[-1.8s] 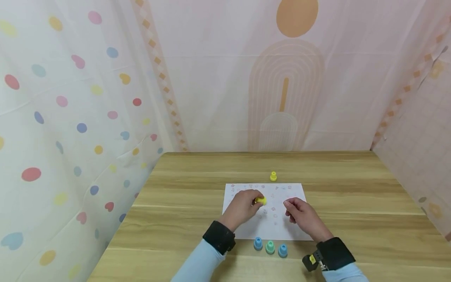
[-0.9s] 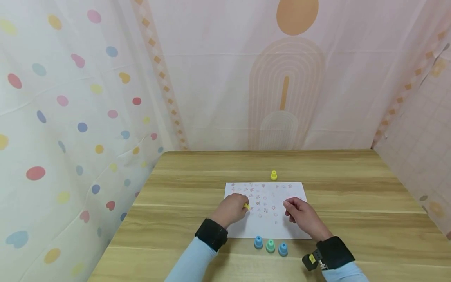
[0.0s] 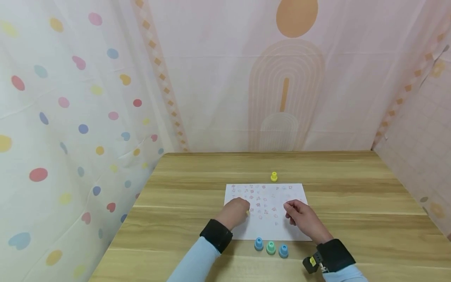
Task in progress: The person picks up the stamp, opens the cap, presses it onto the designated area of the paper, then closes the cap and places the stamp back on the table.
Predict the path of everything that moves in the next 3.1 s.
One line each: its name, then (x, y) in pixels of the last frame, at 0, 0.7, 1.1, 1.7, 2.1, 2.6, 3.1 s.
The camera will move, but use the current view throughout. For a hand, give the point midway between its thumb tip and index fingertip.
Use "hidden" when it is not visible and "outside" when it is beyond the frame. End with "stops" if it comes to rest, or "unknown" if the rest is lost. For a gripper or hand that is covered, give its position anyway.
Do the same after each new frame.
yellow stamp: (248, 212) hidden hidden hidden hidden (245, 203) hidden

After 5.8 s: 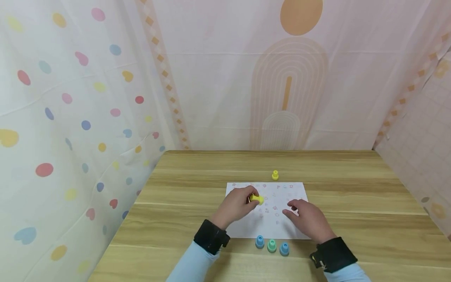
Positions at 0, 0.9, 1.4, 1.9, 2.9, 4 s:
yellow stamp: (257, 199) (251, 235) (252, 238) (250, 242) stops
left hand: (248, 200) (242, 239) (243, 243) (241, 231) (245, 204) unknown

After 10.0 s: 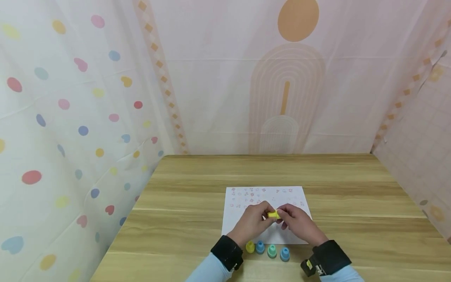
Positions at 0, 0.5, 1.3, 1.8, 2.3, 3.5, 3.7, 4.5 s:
yellow stamp: (273, 215) (270, 213) (251, 202) (239, 205) (239, 212) hidden hidden hidden
left hand: (264, 216) (262, 213) (243, 202) (231, 206) (230, 214) stops

